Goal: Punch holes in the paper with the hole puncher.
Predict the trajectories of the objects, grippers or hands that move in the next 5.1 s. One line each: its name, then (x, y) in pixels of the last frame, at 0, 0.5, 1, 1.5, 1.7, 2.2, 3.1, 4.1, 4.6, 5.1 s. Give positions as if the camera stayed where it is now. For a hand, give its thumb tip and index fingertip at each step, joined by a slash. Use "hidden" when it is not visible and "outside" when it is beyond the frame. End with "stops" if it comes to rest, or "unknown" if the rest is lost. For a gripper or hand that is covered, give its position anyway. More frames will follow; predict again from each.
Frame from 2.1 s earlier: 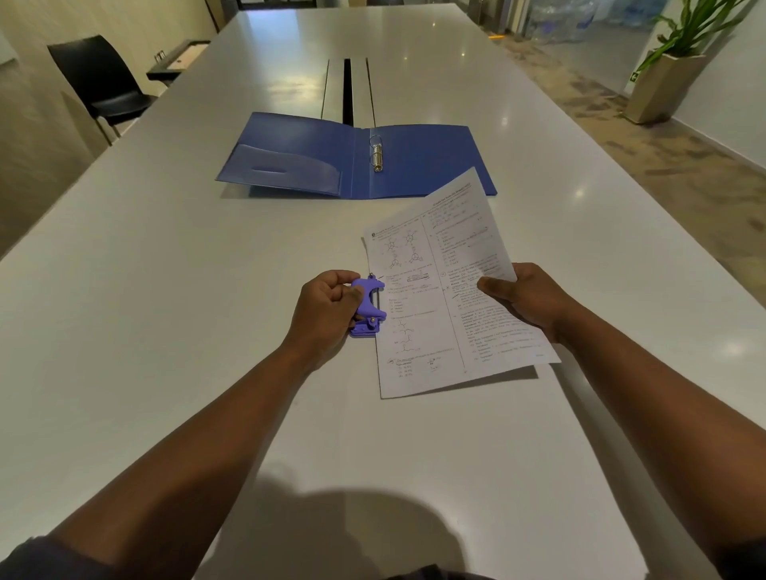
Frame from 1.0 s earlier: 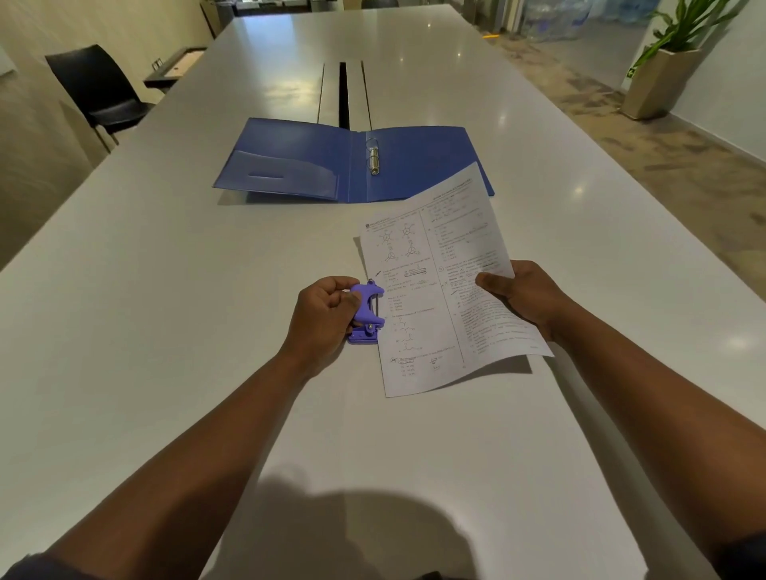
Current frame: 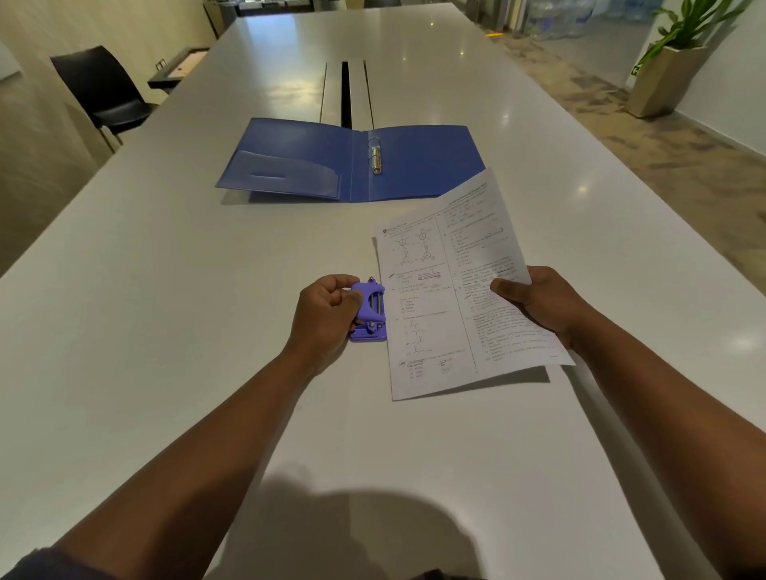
printed white paper: (461, 295) (448, 297) (443, 297) (446, 294) (443, 294) (443, 294) (442, 297) (445, 286) (442, 286) (437, 291)
right hand: (496, 283)/(489, 282) (482, 287)/(473, 288) (478, 287)/(470, 288) (479, 284)/(472, 284) (477, 286)/(469, 285) (476, 286)/(470, 286) (477, 290)/(469, 288) (477, 279)/(471, 278) (474, 281)/(467, 280) (473, 285)/(464, 284)

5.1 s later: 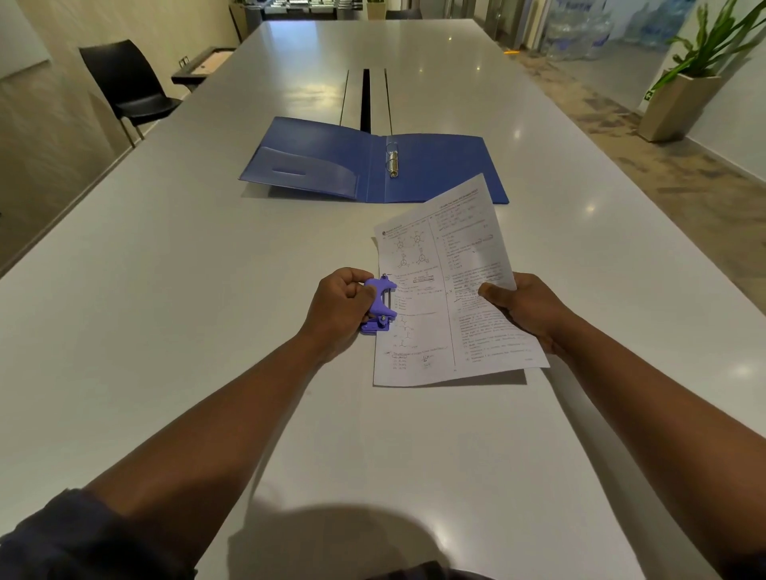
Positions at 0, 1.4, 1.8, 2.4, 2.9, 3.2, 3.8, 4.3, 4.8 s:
printed white paper: (449, 291) (452, 297) (453, 291) (481, 295) (490, 293) (517, 287) (642, 305) (664, 316) (654, 320)
left hand: (370, 291)/(370, 286) (375, 302)/(352, 311) (394, 297)/(383, 302) (376, 297)/(366, 301) (382, 268)/(371, 257) (445, 268)/(425, 255) (594, 305)/(589, 295) (635, 296)/(631, 290) (633, 305)/(612, 299)
right hand: (483, 287)/(475, 286) (484, 289)/(480, 293) (487, 286)/(480, 286) (518, 292)/(512, 293) (528, 291)/(520, 292) (561, 287)/(552, 287) (708, 298)/(697, 297) (725, 300)/(728, 294) (717, 305)/(725, 292)

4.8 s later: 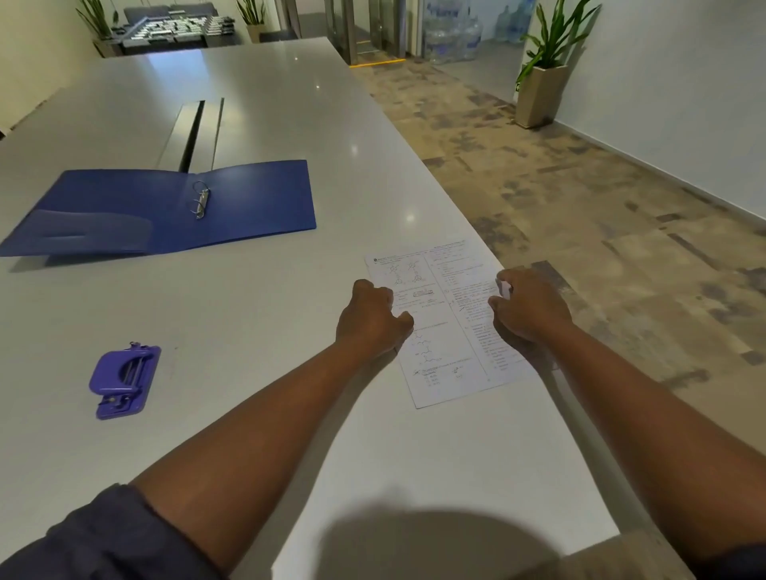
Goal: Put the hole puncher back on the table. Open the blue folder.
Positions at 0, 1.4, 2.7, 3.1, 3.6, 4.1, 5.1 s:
purple hole puncher: (124, 380) (128, 381) outside stops
printed white paper: (452, 321) (476, 295) stops
blue ring binder folder: (180, 210) (180, 210) (180, 210) (180, 210) (180, 210) (180, 210) (185, 274)
left hand: (407, 317)/(390, 315) (114, 356)/(104, 381) outside outside (62, 320)/(67, 310) (132, 262)/(143, 237) (124, 334)/(132, 325)
right hand: (488, 299)/(499, 283) (125, 414)/(144, 333) outside outside (166, 322)/(192, 281) (255, 242)/(257, 236) (187, 290)/(204, 280)

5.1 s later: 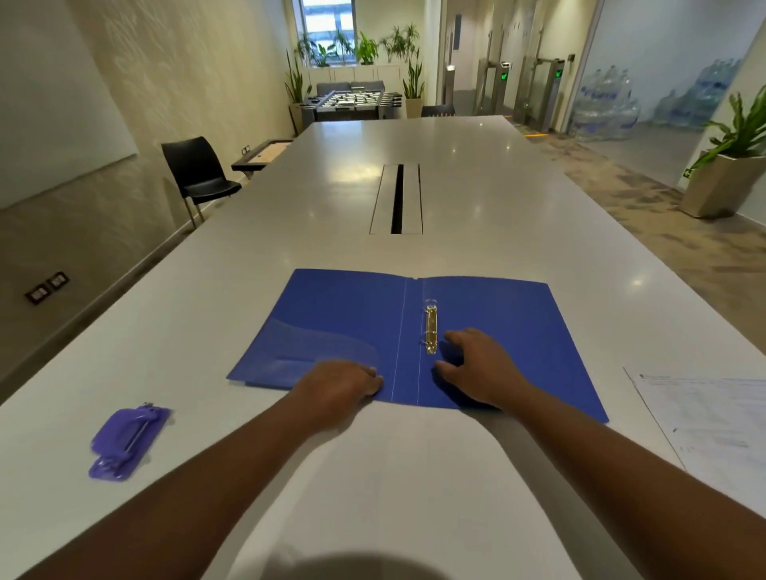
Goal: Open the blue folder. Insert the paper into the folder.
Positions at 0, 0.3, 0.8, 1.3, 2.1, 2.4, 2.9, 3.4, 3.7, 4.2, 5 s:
blue ring binder folder: (412, 337) (407, 389) (408, 460) (410, 476) stops
left hand: (369, 393)/(373, 384) (355, 479)/(360, 468) (439, 528)/(420, 513) (436, 503)/(421, 478) (435, 487)/(412, 497) (432, 489)/(419, 444) (429, 485)/(425, 445) (432, 487)/(426, 440) (437, 490)/(433, 448) (448, 524)/(433, 437) (537, 535)/(557, 519)
right hand: (436, 364)/(447, 355) (431, 397)/(441, 409) (451, 478)/(450, 495) (454, 495)/(454, 506) (449, 488)/(473, 518) (444, 485)/(467, 513) (451, 486)/(467, 513) (454, 489)/(461, 509) (450, 490)/(461, 504) (453, 545)/(466, 497) (685, 535)/(683, 534)

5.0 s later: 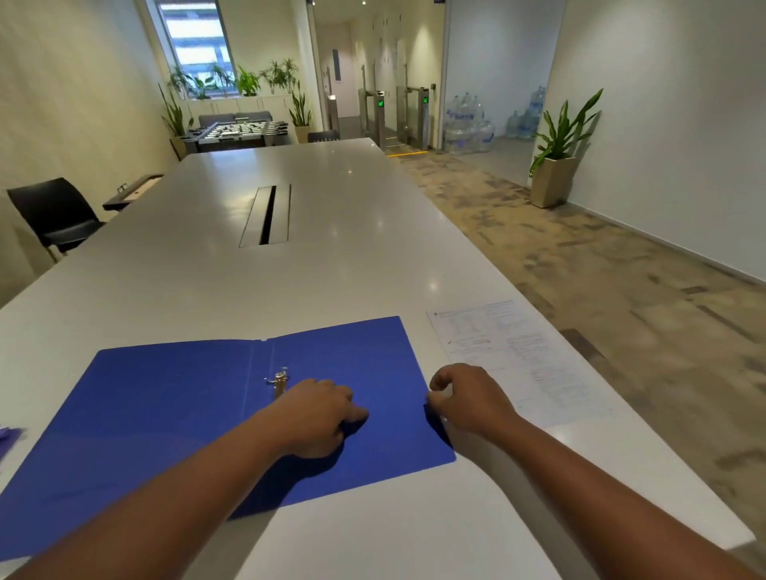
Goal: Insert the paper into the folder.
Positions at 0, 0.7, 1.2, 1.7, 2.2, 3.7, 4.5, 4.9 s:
printed white paper: (521, 361) (521, 361) (521, 361) (514, 367) (477, 377) (360, 377) (357, 384) (351, 297)
left hand: (342, 420)/(364, 411) (469, 367)/(453, 340) (482, 339)/(458, 345) (474, 358)/(470, 351) (434, 370)/(430, 359) (300, 374)/(305, 351) (310, 394)/(314, 375) (299, 314)/(257, 265)
right hand: (431, 393)/(434, 395) (530, 380)/(556, 370) (533, 380)/(560, 374) (535, 381)/(561, 374) (507, 361)/(530, 342) (394, 356)/(388, 354) (399, 384)/(391, 364) (397, 307)/(392, 283)

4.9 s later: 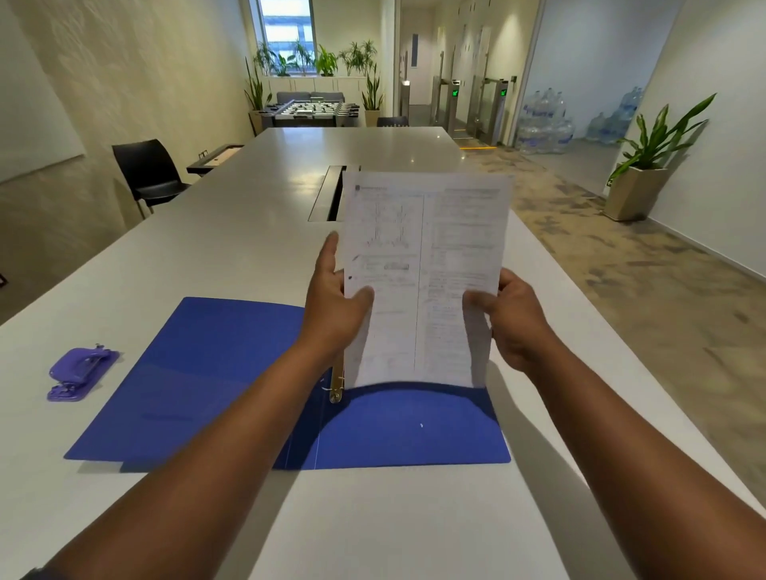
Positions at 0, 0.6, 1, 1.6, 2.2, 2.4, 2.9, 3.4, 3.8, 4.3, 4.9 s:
printed white paper: (421, 281) (422, 291) (404, 297) (394, 335) (399, 331) (398, 335) (392, 338) (396, 338) (393, 332) (399, 354) (402, 372)
left hand: (369, 290)/(336, 237) (368, 298)/(371, 289) (353, 302)/(357, 291) (333, 365)/(331, 355) (340, 367)/(337, 356) (339, 365)/(335, 356) (330, 335)/(332, 340) (338, 332)/(334, 329) (336, 326)/(327, 325) (329, 331)/(333, 323) (342, 409)/(341, 342)
right hand: (466, 298)/(464, 273) (452, 310)/(452, 298) (443, 293)/(437, 292) (426, 317)/(424, 313) (430, 312)/(426, 309) (429, 315)/(424, 312) (420, 316)/(412, 320) (423, 317)/(414, 318) (418, 308)/(410, 309) (428, 339)/(421, 336) (436, 364)/(447, 347)

